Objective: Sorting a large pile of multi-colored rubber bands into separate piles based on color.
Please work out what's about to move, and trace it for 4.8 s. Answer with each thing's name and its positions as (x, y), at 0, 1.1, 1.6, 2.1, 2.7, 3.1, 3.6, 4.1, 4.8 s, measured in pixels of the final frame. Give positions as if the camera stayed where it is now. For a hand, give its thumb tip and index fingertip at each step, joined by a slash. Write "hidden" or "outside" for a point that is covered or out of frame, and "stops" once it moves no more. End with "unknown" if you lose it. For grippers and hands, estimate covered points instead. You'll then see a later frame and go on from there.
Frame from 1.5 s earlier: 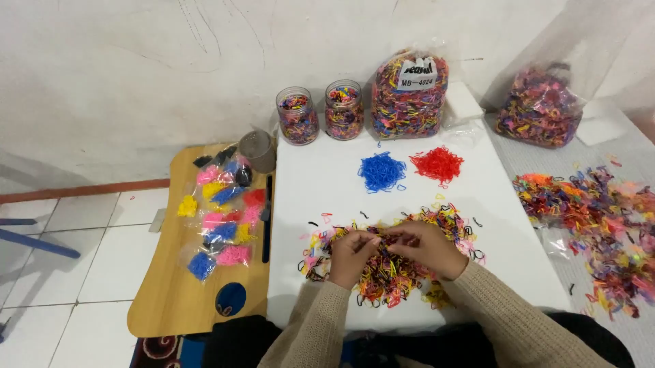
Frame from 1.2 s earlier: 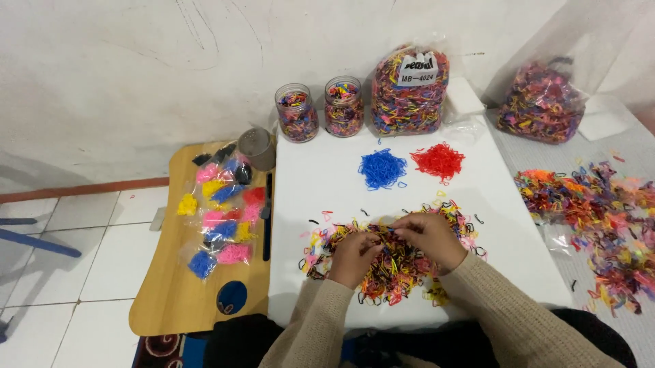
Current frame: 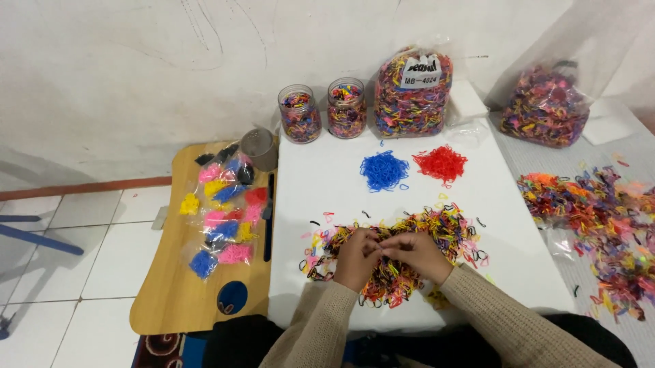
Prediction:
left hand: (379, 251)/(375, 238) (364, 253)/(367, 258) (361, 258)/(362, 247) (360, 241)/(360, 238) (338, 273)/(335, 255) (359, 257)/(359, 255) (367, 252)/(367, 255) (381, 263)/(376, 255) (382, 260)/(375, 250)
right hand: (386, 252)/(382, 247) (396, 253)/(397, 249) (382, 256)/(380, 245) (409, 243)/(402, 230) (390, 282)/(383, 273) (427, 248)/(418, 241) (424, 249)/(416, 245) (422, 245)/(418, 242) (415, 249)/(415, 250)

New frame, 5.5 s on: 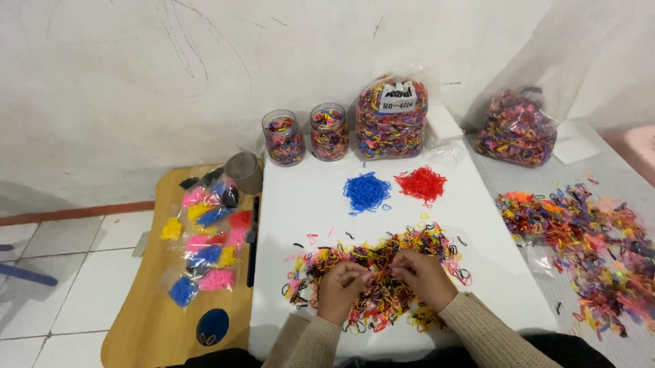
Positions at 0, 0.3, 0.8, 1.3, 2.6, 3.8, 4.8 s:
small bunch of blue rubber bands: hidden hidden hidden (397, 255) (386, 275) (443, 236) (424, 246)
left hand: (366, 278)/(364, 272) (368, 274)/(367, 267) (379, 277)/(382, 262) (381, 287)/(382, 287) (373, 290)/(371, 276) (339, 269)/(336, 267) (349, 271)/(348, 270)
right hand: (395, 274)/(395, 270) (393, 273)/(383, 273) (385, 279)/(380, 275) (403, 256)/(399, 254) (389, 280)/(385, 279) (445, 226)/(436, 222) (421, 245)/(416, 248)

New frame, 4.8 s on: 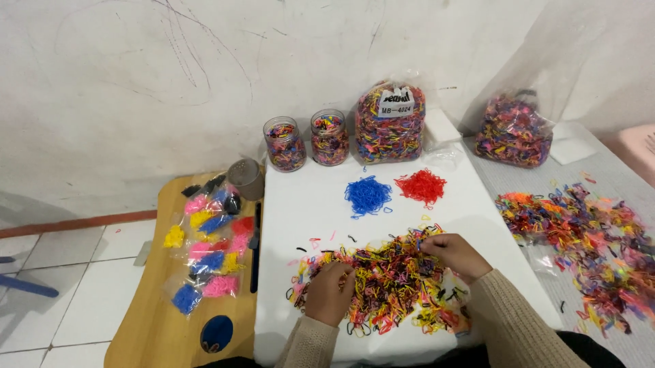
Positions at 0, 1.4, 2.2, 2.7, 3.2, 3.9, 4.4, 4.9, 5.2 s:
small bunch of blue rubber bands: (426, 248) (390, 272) (390, 270) (389, 206) hidden hidden hidden hidden hidden
left hand: (352, 275)/(352, 273) (380, 279)/(381, 277) (395, 285)/(386, 269) (390, 298)/(384, 289) (334, 280)/(339, 266) (363, 298)/(347, 262) (366, 289)/(361, 264) (363, 301)/(353, 273) (390, 342)/(387, 302)
right hand: (422, 247)/(418, 251) (393, 265)/(387, 274) (393, 269)/(392, 276) (385, 214)/(381, 194) (395, 194)/(389, 180) (429, 285)/(442, 246) (401, 277)/(390, 250) (420, 300)/(408, 270) (412, 287)/(400, 260)

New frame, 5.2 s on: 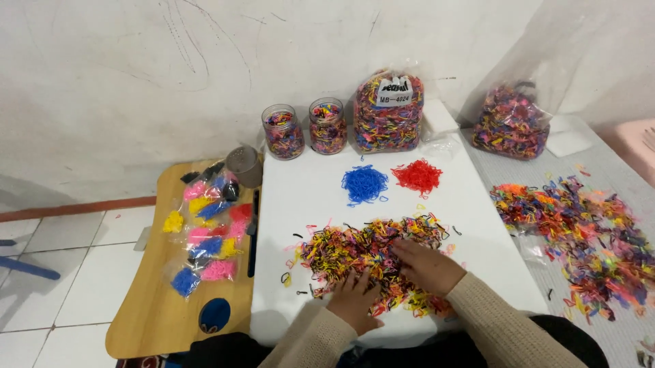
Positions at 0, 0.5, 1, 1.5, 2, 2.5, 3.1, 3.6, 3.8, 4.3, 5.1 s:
small bunch of blue rubber bands: hidden (388, 253) (393, 241) (390, 241) (387, 241) (378, 248) (378, 250) (377, 252) (383, 247) (366, 172) hidden
left hand: (381, 324)/(380, 286) (361, 295)/(349, 298) (366, 265)/(368, 267) (371, 262)/(371, 263) (370, 254)/(373, 253) (373, 255)/(376, 250) (375, 259)/(375, 252) (372, 258)/(374, 256) (368, 257)/(369, 258) (364, 268)/(368, 261) (352, 274)/(361, 268)
right hand: (404, 271)/(393, 246) (397, 251)/(389, 250) (397, 242)/(397, 242) (389, 261)/(387, 259) (393, 242)/(391, 247) (386, 249)/(381, 248) (383, 248)/(377, 248) (381, 250)/(374, 254) (385, 244)/(380, 248) (368, 179)/(367, 169) (413, 249)/(404, 249)

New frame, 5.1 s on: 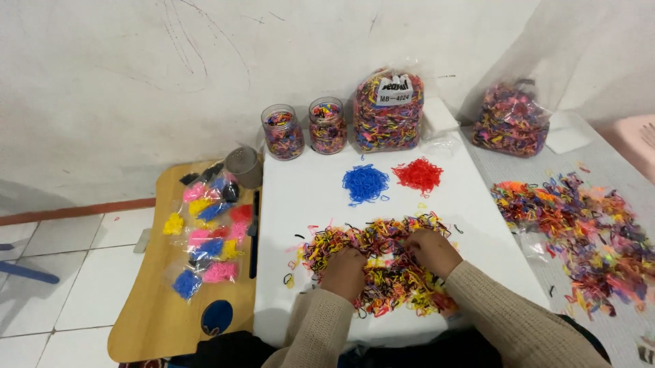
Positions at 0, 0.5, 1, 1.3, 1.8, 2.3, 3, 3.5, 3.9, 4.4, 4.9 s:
small bunch of blue rubber bands: hidden hidden hidden (407, 238) (407, 241) (395, 254) (405, 251) (413, 249) (390, 253) (400, 248) (397, 255)
left hand: (355, 273)/(364, 267) (380, 267)/(379, 249) (374, 274)/(377, 275) (369, 271)/(379, 260) (376, 275)/(380, 278) (398, 267)/(393, 254) (373, 256)/(379, 253) (384, 263)/(385, 256) (385, 258)/(380, 253) (385, 260)/(384, 253) (380, 263)/(380, 262)
right hand: (415, 247)/(406, 247) (393, 252)/(388, 250) (401, 272)/(393, 262) (411, 244)/(406, 238) (418, 247)/(407, 242) (402, 257)/(397, 252) (417, 273)/(415, 269) (414, 256)/(412, 250) (398, 256)/(394, 247) (402, 252)/(400, 245) (405, 259)/(401, 259)

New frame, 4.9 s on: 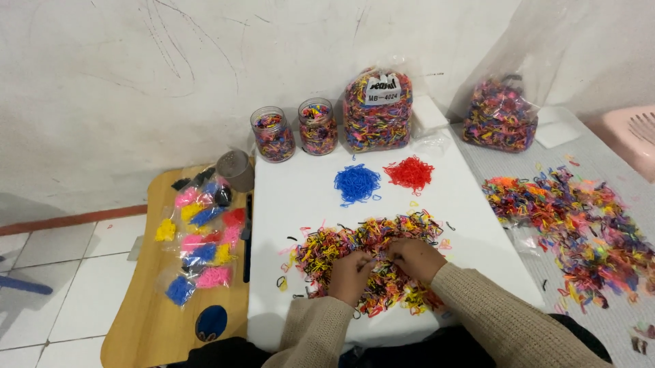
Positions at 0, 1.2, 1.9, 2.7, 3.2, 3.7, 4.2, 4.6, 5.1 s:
small bunch of blue rubber bands: (389, 256) (394, 235) (385, 246) (384, 239) (371, 193) hidden hidden hidden hidden
left hand: (372, 264)/(373, 263) (380, 263)/(374, 252) (375, 252)/(376, 256) (365, 255)/(368, 247) (365, 253)/(368, 253) (358, 261)/(359, 256) (333, 295)/(333, 271) (341, 288)/(345, 272) (345, 281)/(347, 266)
right hand: (397, 259)/(394, 260) (401, 235)/(394, 231) (394, 239)/(388, 243) (388, 236)/(386, 239) (373, 186)/(375, 185) (393, 172)/(387, 159) (452, 243)/(448, 237) (400, 271)/(394, 250) (360, 277)/(354, 268)

